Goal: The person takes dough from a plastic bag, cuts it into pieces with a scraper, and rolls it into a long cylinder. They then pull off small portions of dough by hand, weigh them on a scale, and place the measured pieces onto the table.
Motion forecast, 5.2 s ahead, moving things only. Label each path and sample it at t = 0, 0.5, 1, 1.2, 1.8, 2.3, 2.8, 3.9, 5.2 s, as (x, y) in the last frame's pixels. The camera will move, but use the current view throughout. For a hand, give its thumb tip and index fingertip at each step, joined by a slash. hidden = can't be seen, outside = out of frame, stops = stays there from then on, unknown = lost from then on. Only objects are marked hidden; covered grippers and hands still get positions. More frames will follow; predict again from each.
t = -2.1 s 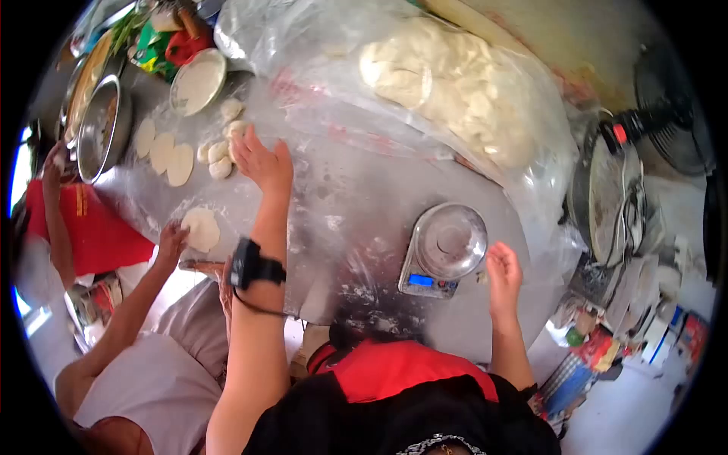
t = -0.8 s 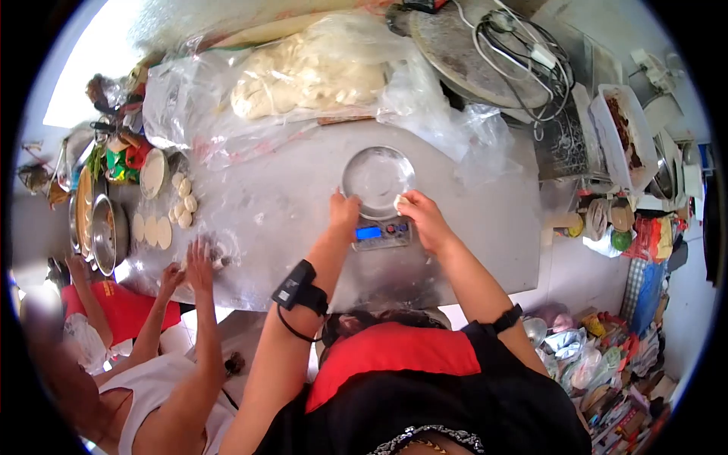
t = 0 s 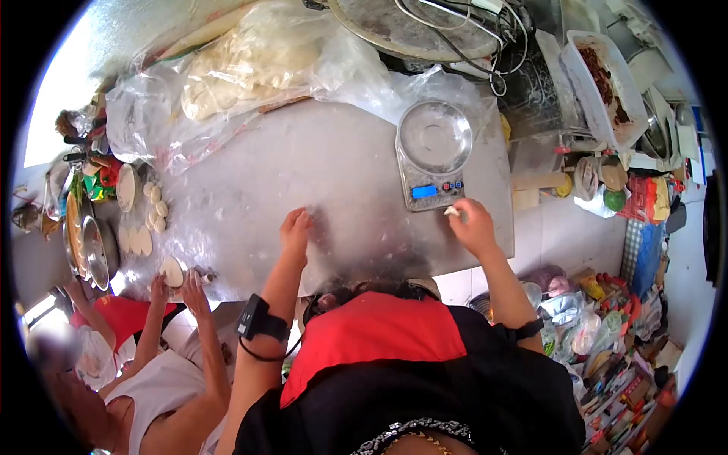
small scrap of dough: (452, 212) (438, 211) (364, 186) (277, 162) (266, 191) (266, 191) (266, 191) (266, 191) (238, 203)
clear plastic bag with red print: (267, 74) (267, 74) (267, 74) (267, 74) (263, 89) (300, 44) (282, 50) (298, 56) (283, 47)
left hand: (306, 212)/(307, 209) (295, 254)/(296, 248) (263, 222)/(268, 218) (243, 175)/(256, 172) (194, 151)/(200, 149) (323, 54)/(329, 38) (213, 116)/(209, 121) (211, 78)/(212, 71) (239, 203)/(232, 196)
right hand: (454, 215)/(457, 211) (441, 215)/(443, 210) (349, 191)/(353, 183) (263, 168)/(266, 161) (296, 83)/(295, 93) (286, 117)/(280, 101) (224, 91)/(217, 85) (346, 35)/(350, 29) (344, 140)/(361, 114)

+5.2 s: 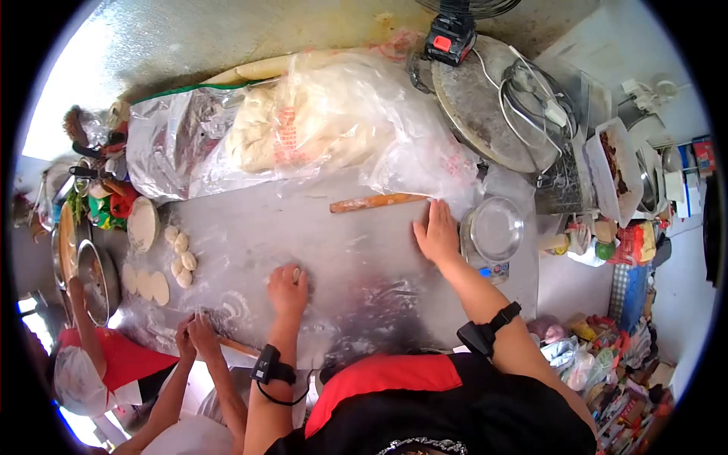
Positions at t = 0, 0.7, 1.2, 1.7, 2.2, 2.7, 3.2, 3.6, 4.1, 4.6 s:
white plastic dough scraper: hidden (427, 209) (374, 274) (269, 211) (347, 122) (250, 105) (270, 110) (264, 115) (285, 157) (289, 156)
cut lump of dough: hidden hidden hidden hidden hidden (235, 148) (246, 157) (244, 179) (249, 177) (240, 200)
left hand: (302, 276)/(293, 268) (335, 294)/(319, 273) (364, 312)/(348, 284) (296, 280)/(283, 266) (222, 195)/(217, 187) (246, 100)/(238, 93) (266, 172)/(262, 160) (247, 195)/(234, 179) (272, 182)/(257, 151) (210, 221)/(202, 221)
right hand: (418, 225)/(436, 202) (406, 236)/(427, 208) (388, 306)/(391, 261) (275, 211)/(284, 197) (357, 116)/(361, 98) (246, 108)/(251, 97) (270, 103)/(273, 95) (265, 107)/(270, 102) (285, 152)/(290, 138) (293, 143)/(298, 132)

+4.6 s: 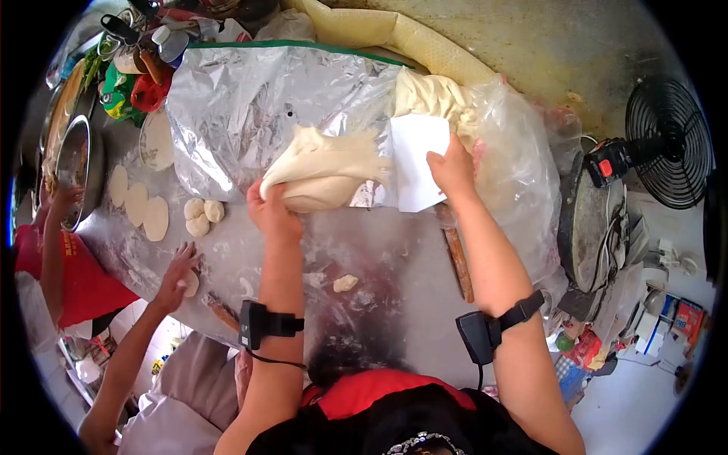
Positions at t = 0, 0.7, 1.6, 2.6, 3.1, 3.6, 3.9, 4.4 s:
white plastic dough scraper: (419, 162) (416, 149) (409, 151) (347, 111) (438, 172) (458, 276) (486, 294) (471, 329)
cut lump of dough: (322, 171) (315, 147) (408, 291) stops
left hand: (280, 184)/(265, 177) (336, 157)/(316, 128) (400, 315)/(407, 274) (368, 220)/(363, 190) (377, 213)/(372, 204) (413, 215)/(411, 213) (395, 166)/(388, 167) (331, 188)/(296, 173)
right hand: (433, 153)/(441, 143) (429, 143)/(437, 130) (424, 141)/(436, 125) (367, 105)/(376, 102) (462, 175)/(469, 155) (472, 282)/(477, 258) (498, 300)/(503, 281) (488, 337)/(491, 320)

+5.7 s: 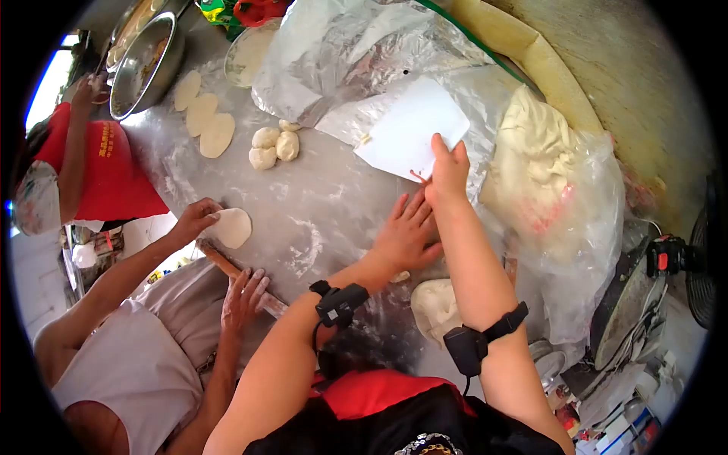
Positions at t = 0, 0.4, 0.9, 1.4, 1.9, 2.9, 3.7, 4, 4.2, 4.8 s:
white plastic dough scraper: (413, 131) (512, 205) (509, 341) (475, 355) (467, 359) stops
green and yellow bag with silver foil lining: (370, 74) (370, 74) (370, 74) (370, 74) (370, 74) (370, 74) (370, 74) (370, 74) (370, 74) (392, 81)
left hand: (439, 245)/(440, 204) (447, 215)/(447, 191) (503, 176)/(499, 168) (435, 225)/(431, 218) (451, 223)/(446, 220) (454, 217)/(450, 211) (344, 342)/(346, 337) (303, 375)/(302, 362) (340, 362)/(340, 342) (317, 110)/(316, 115)
right hand: (440, 135)/(439, 130) (536, 227)/(537, 209) (526, 355)/(531, 340) (496, 359)/(513, 346) (505, 334)/(521, 321) (501, 324)/(517, 309) (498, 326)/(515, 312) (496, 326)/(513, 312) (496, 324)/(513, 310) (497, 318)/(516, 304)

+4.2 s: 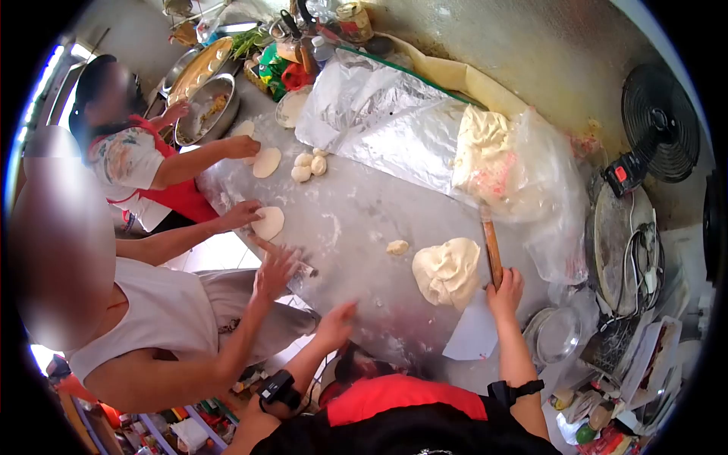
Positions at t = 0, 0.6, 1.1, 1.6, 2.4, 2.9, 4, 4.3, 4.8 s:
clear plastic bag with red print: (537, 188) (537, 188) (537, 188) (537, 188) (541, 174) (498, 149) (498, 152) (498, 162) (480, 148)
green and yellow bag with silver foil lining: (381, 119) (385, 123) (461, 96) (493, 166) (450, 138) (413, 68) (373, 78) stops
left hand: (353, 323)/(354, 305) (337, 143)/(336, 147) (470, 154)/(466, 147) (436, 163)/(427, 159) (451, 190)/(463, 171) (398, 71)/(381, 54) (500, 111)/(493, 100) (516, 115)/(507, 109) (470, 170)/(468, 135)
right hand: (493, 287)/(504, 269) (491, 277)/(503, 261) (490, 272)/(503, 257) (480, 221)/(496, 202) (531, 182)/(542, 181) (414, 160)/(411, 140) (502, 164)/(513, 150) (512, 149)/(521, 139) (532, 153)/(542, 141)

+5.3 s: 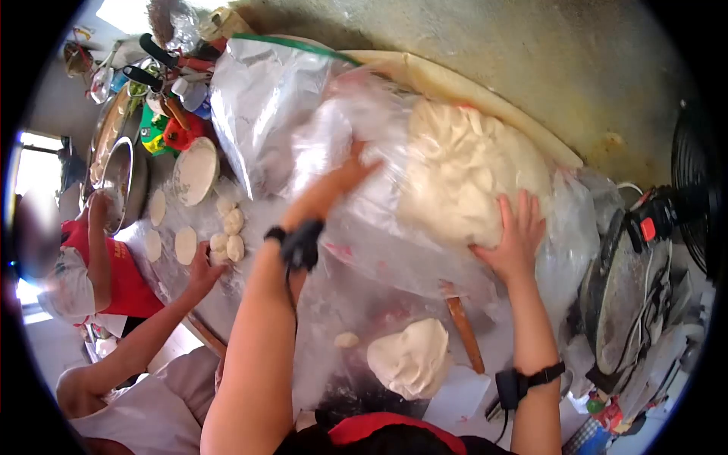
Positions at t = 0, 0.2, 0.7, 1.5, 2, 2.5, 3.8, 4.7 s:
clear plastic bag with red print: (427, 193) (431, 201) (463, 218) (472, 247) stops
brown wooden rolling pin: (463, 330) (463, 330) (454, 310) (506, 296) stops
cut lump of dough: (409, 358) (409, 358) (409, 358) (403, 367) (400, 383) (381, 390) (397, 389) (389, 398)
left hand: (384, 165)/(370, 136) (387, 157)/(369, 136) (428, 254)/(428, 226) (418, 390)/(433, 375) (407, 417)/(420, 408) (364, 422)/(372, 417) (399, 431)/(402, 409) (402, 440)/(401, 422)
right hand: (477, 251)/(501, 199) (481, 250)/(504, 197) (462, 328)/(466, 314) outside outside (444, 430)/(471, 408) (412, 408)/(425, 383) (443, 429)/(463, 413)

